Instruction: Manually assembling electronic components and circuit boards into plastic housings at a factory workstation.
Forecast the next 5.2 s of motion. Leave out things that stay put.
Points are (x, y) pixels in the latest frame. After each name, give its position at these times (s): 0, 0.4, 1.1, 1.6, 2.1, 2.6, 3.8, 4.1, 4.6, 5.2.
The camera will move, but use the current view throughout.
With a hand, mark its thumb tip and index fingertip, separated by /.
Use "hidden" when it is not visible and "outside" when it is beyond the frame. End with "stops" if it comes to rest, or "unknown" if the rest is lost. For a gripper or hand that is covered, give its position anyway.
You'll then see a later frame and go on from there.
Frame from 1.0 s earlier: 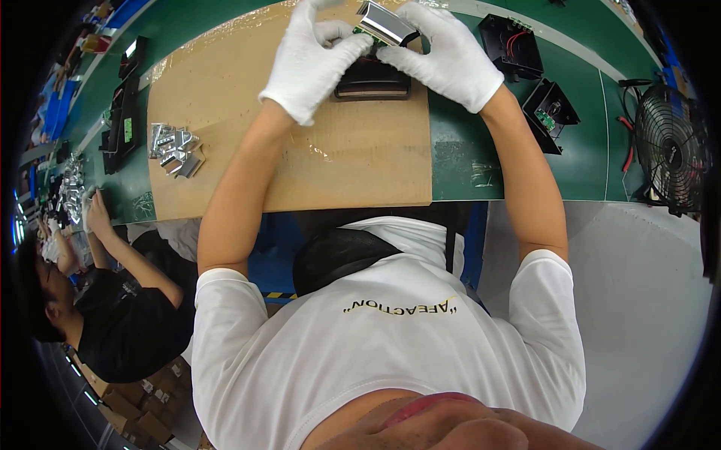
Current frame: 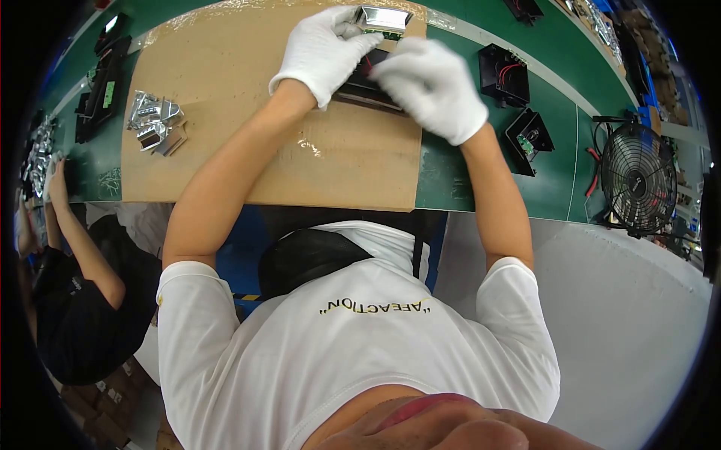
black plastic housing with red wires: (372, 85) (372, 85) (372, 85) (372, 85) (383, 80) (392, 82) (400, 80) (409, 77) (418, 67) (395, 26)
silver metal heat sink: (383, 19) (377, 17) (380, 33) (393, 42) (393, 52) (402, 52) (400, 49) (386, 59) (372, 62) (408, 7)
small green circuit board: (381, 35) (380, 34) (384, 49) (389, 56) hidden hidden hidden hidden hidden hidden
left hand: (367, 39)/(361, 22) (362, 41)/(357, 21) (356, 54)/(357, 25) (374, 56)/(371, 26) (372, 88)/(374, 33) (381, 105)/(376, 41) (391, 95)/(372, 57) (387, 106)/(377, 47) (384, 109)/(371, 45) (383, 54)/outside
right hand: (377, 86)/(369, 81) (403, 54)/(382, 56) (394, 49)/(397, 15) (404, 66)/(397, 35) (415, 66)/(401, 31) (405, 70)/(400, 42) (409, 68)/(403, 53) (402, 70)/(402, 64) (400, 57)/(407, 54) (411, 10)/(413, 3)

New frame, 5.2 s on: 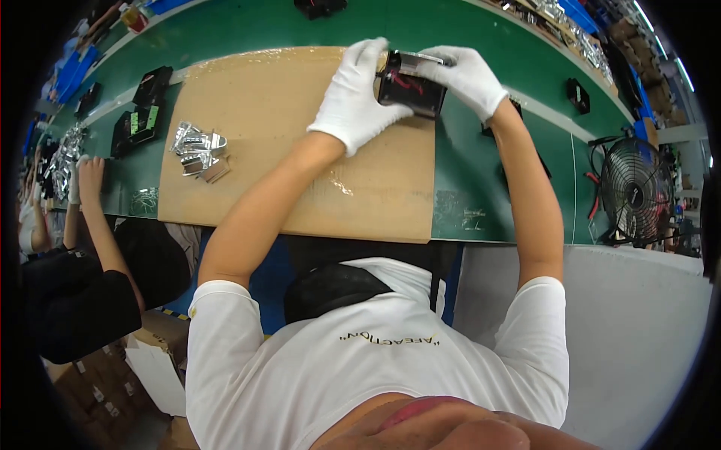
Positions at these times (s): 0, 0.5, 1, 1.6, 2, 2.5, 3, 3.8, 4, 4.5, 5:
black plastic housing with red wires: (412, 85) (359, 18) stops
silver metal heat sink: (419, 61) outside outside hidden hidden hidden hidden hidden hidden hidden hidden
black plastic housing with red wires: (320, 6) (274, 11) (333, 68) (390, 73) (401, 104) (409, 129) (422, 139) stops
silver metal heat sink: hidden hidden hidden (233, 110) (465, 50) (438, 76) (435, 76) (413, 90) (412, 90) (404, 81) (398, 89)
small green circuit board: hidden hidden hidden hidden (390, 110) (406, 117) (418, 115) (403, 106) (406, 108) (400, 94) hidden
left hand: (401, 106)/(387, 51) (389, 103)/(378, 103) (323, 64)/(313, 33) (357, 87)/(351, 69) (366, 72)/(366, 60) (380, 102)/(377, 86) (408, 112)/(408, 98) (405, 111)/(394, 76) (405, 117)/(394, 73) (401, 104)/(391, 66) (386, 96)/(388, 67)
right hand: (422, 66)/(423, 58) (309, 4)/(308, 1) (371, 33)/(367, 28) (260, 97)/(250, 95) (472, 60)/(460, 49) (448, 87)/(432, 80) (446, 87)/(428, 72) (426, 98)/(414, 96) (424, 101)/(415, 101) (424, 101)/(408, 95) (414, 118)/(402, 117)

